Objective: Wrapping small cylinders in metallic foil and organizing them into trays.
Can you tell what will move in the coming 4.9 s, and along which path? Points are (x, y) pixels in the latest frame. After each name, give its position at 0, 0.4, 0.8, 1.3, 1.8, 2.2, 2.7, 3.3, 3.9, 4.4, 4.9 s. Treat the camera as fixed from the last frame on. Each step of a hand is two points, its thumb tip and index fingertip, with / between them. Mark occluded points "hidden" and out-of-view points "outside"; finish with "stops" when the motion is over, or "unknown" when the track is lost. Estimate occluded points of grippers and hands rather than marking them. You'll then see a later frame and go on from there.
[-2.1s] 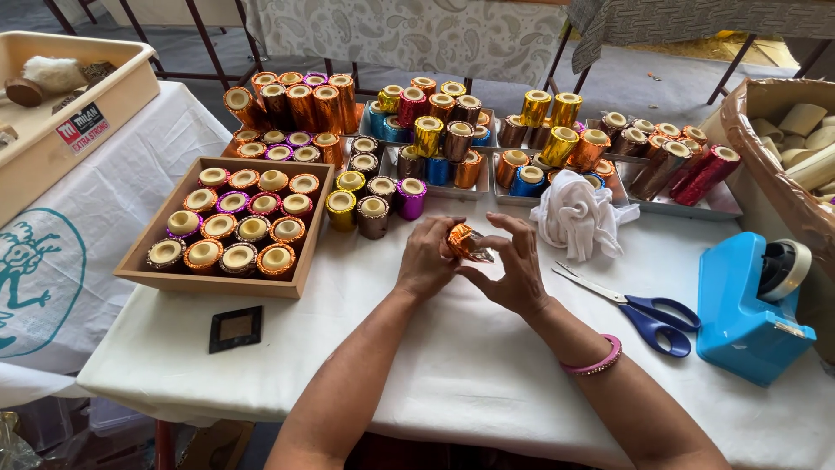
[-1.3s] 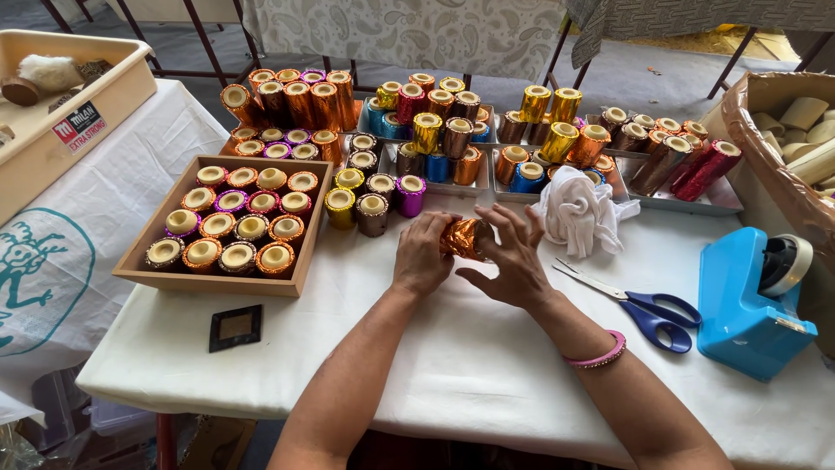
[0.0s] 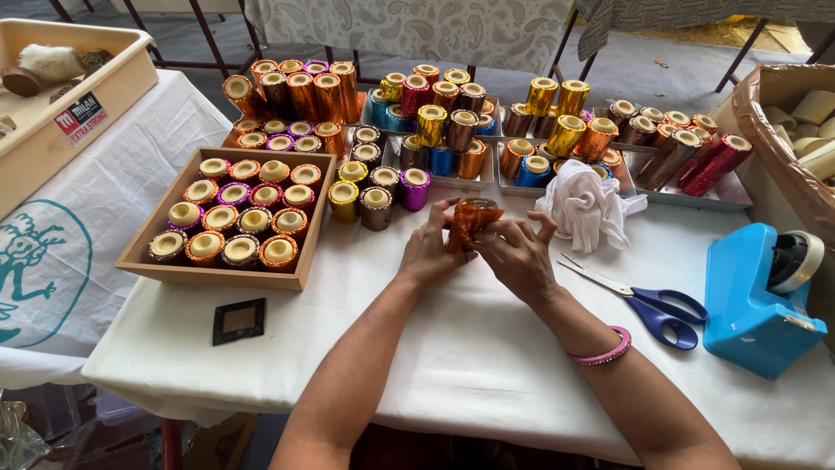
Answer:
left hand: (476, 253)/(453, 201) (477, 255)/(458, 202) (476, 257)/(459, 201) (478, 255)/(461, 203) (477, 257)/(462, 202) (478, 255)/(463, 200) (479, 256)/(462, 199) (485, 261)/(464, 199) (483, 259)/(466, 199) (484, 258)/(468, 202) (484, 257)/(470, 229)

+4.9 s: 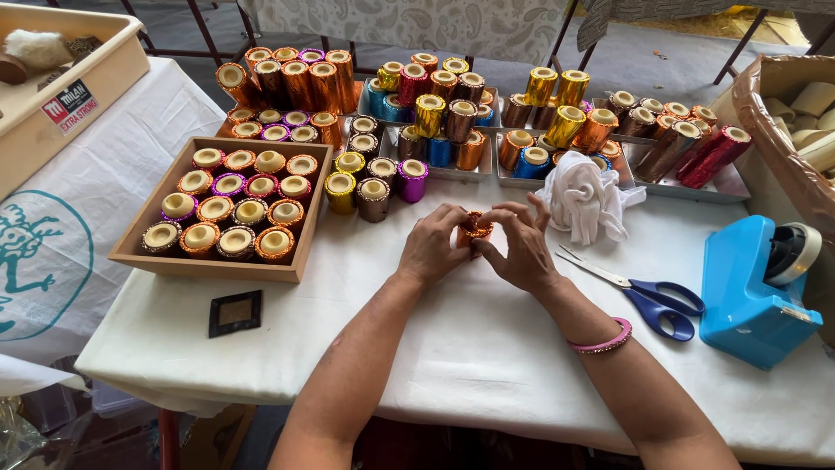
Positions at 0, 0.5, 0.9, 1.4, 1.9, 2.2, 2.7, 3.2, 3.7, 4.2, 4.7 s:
right hand: (477, 243)/(485, 217) (474, 243)/(474, 220) (475, 239)/(482, 226) (475, 243)/(481, 227) (475, 242)/(471, 225) (473, 245)/(475, 222) (469, 249)/(480, 218) (467, 247)/(476, 222) (528, 201)/(553, 178) outside (802, 204)/(803, 191)

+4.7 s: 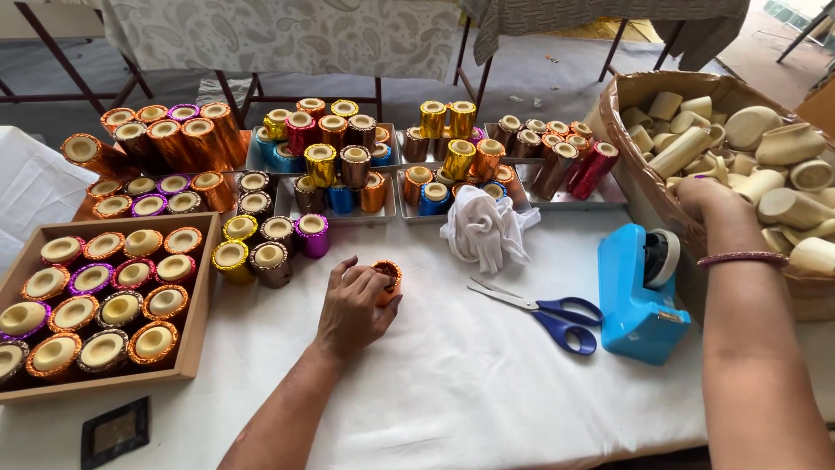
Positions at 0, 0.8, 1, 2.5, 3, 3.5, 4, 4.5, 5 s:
white cloth: (485, 228) (485, 228) (485, 228) (485, 228) (485, 228) (485, 228) (485, 228) (485, 228) (512, 229)
small round wooden lid: hidden hidden (623, 133) (379, 281) hidden hidden hidden (381, 279) (381, 280)
small pale wooden disc: hidden (617, 174) (550, 216) (550, 216) (550, 216) (555, 212) (559, 208) hidden hidden
left hand: (397, 297)/(386, 283) (396, 297)/(386, 284) (404, 303)/(386, 293) (390, 295)/(372, 283) (398, 304)/(392, 274) (393, 291)/(396, 274) (395, 297)/(398, 273) (404, 313)/(381, 247) (401, 309)/(384, 250)
right hand: (672, 206)/(672, 193) (707, 141)/(703, 135) (608, 146)/(625, 119) (385, 289)/(393, 285) (468, 220)/(476, 210) (567, 208)/(564, 206) (557, 221)/(556, 215) (607, 147)/(624, 128) (512, 236)/(506, 233)

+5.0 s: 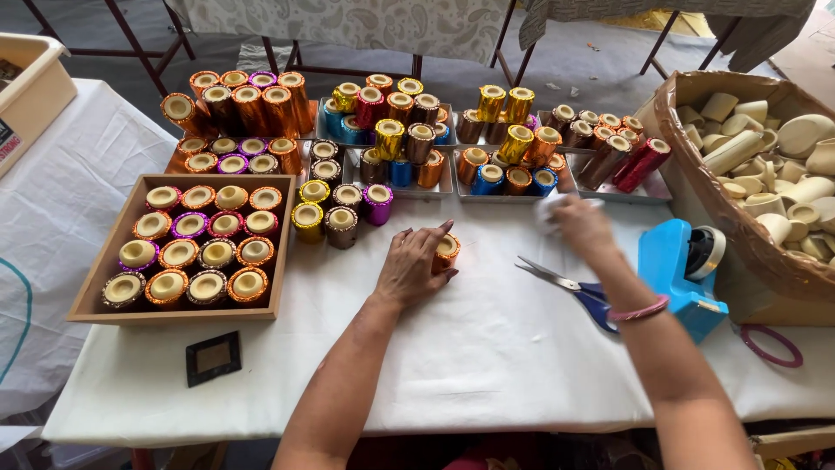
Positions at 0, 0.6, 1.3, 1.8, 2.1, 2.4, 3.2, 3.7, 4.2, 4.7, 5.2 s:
orange foil-wrapped cylinder: (444, 252) (442, 251) (544, 157) (544, 163) (546, 155) stops
white cloth: (558, 211) (649, 198) stops
plain wooden cylinder: hidden hidden hidden hidden hidden hidden hidden hidden (734, 171) (718, 138) (478, 228)
small round wooden lid: (445, 245) (442, 243) (549, 148) (547, 153) (552, 146) stops
left hand: (456, 275)/(447, 219) (456, 276)/(428, 204) (455, 267)/(436, 208) (455, 268)/(440, 210) (454, 269)/(439, 210) (455, 267)/(443, 212) (448, 263)/(439, 241) (447, 262)/(439, 241) (450, 265)/(440, 245) (453, 262)/(437, 251) (486, 245)/(472, 206)
right hand: (558, 219)/(552, 215) (444, 267)/(445, 208) (538, 162)/(571, 122) (535, 166)/(582, 118) (632, 144)/(668, 114) (799, 166)/(823, 161) (747, 151)/(759, 150) (716, 174)/(737, 170) (738, 183)/(742, 155) (756, 128)/(731, 122) (496, 213)/(483, 217)

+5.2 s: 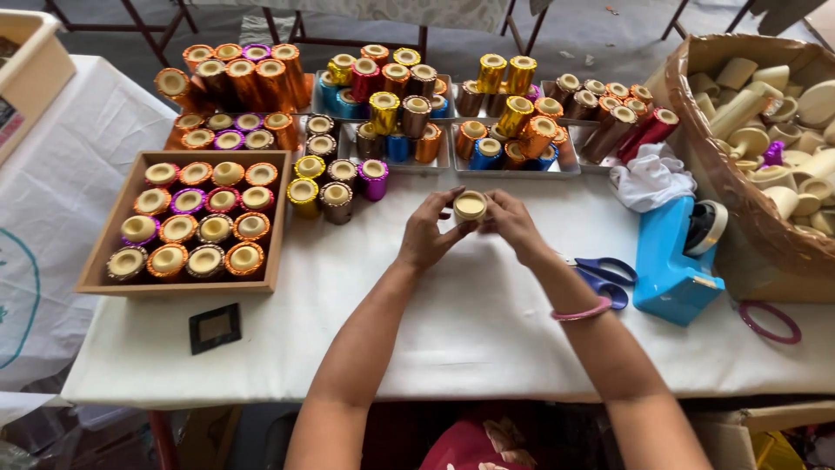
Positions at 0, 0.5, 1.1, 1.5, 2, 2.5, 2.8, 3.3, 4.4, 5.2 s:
white cloth: (651, 179) (651, 179) (651, 179) (649, 175) (569, 195) (479, 192) (467, 184) (473, 200) (476, 229) (482, 235)
plain wooden cylinder: (470, 209) (458, 222) (466, 221) (466, 222) (466, 212) (453, 214) (443, 223) (448, 222) (462, 217) (472, 210)
left hand: (476, 225)/(462, 186) (468, 240)/(465, 199) (469, 238)/(471, 197) (473, 240)/(474, 200) (479, 225)/(461, 197) (443, 189)/(443, 195) (433, 195)/(444, 195) (439, 194)/(440, 201) (450, 201)/(445, 198) (470, 215)/(454, 198)
right hand: (490, 194)/(477, 197) (475, 216)/(471, 210) (489, 206)/(483, 204) (666, 158)/(690, 157) (561, 179)/(560, 180) (465, 211)/(474, 211) (456, 224)/(451, 209) (459, 220)/(463, 201) (470, 217)/(468, 200) (480, 206)/(472, 203)

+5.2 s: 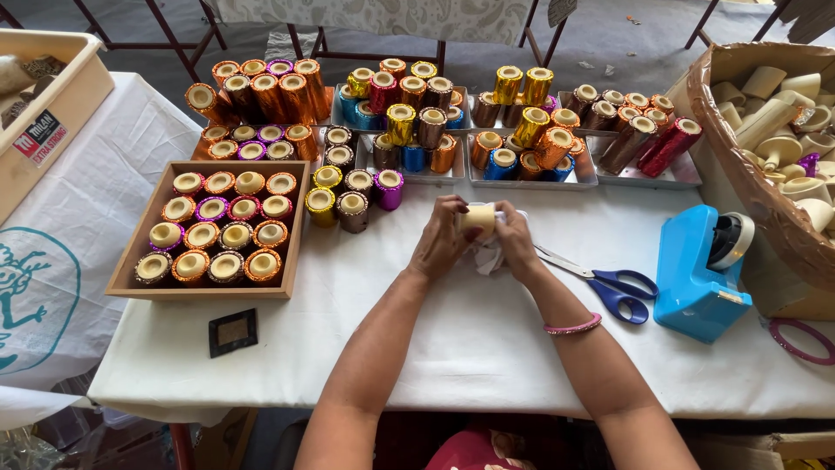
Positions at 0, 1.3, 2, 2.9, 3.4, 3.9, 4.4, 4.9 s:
white cloth: (491, 244) (481, 199) (475, 208) (485, 206) (485, 208) (489, 208) (491, 206) (489, 234)
plain wooden cylinder: (479, 219) (449, 211) (450, 223) (469, 225) (472, 231) (468, 225) (463, 219) (472, 222)
left hand: (477, 225)/(461, 208) (456, 211)/(444, 203) (469, 230)/(448, 200) (471, 240)/(465, 206) (475, 248)/(476, 214) (468, 237)/(465, 212) (455, 207)/(455, 200) (472, 218)/(467, 200)
right hand: (487, 215)/(480, 212) (458, 238)/(464, 212) (472, 234)/(469, 212) (480, 220)/(486, 211) (476, 223)/(480, 210) (468, 237)/(465, 225) (481, 228)/(483, 203) (489, 222)/(489, 204)

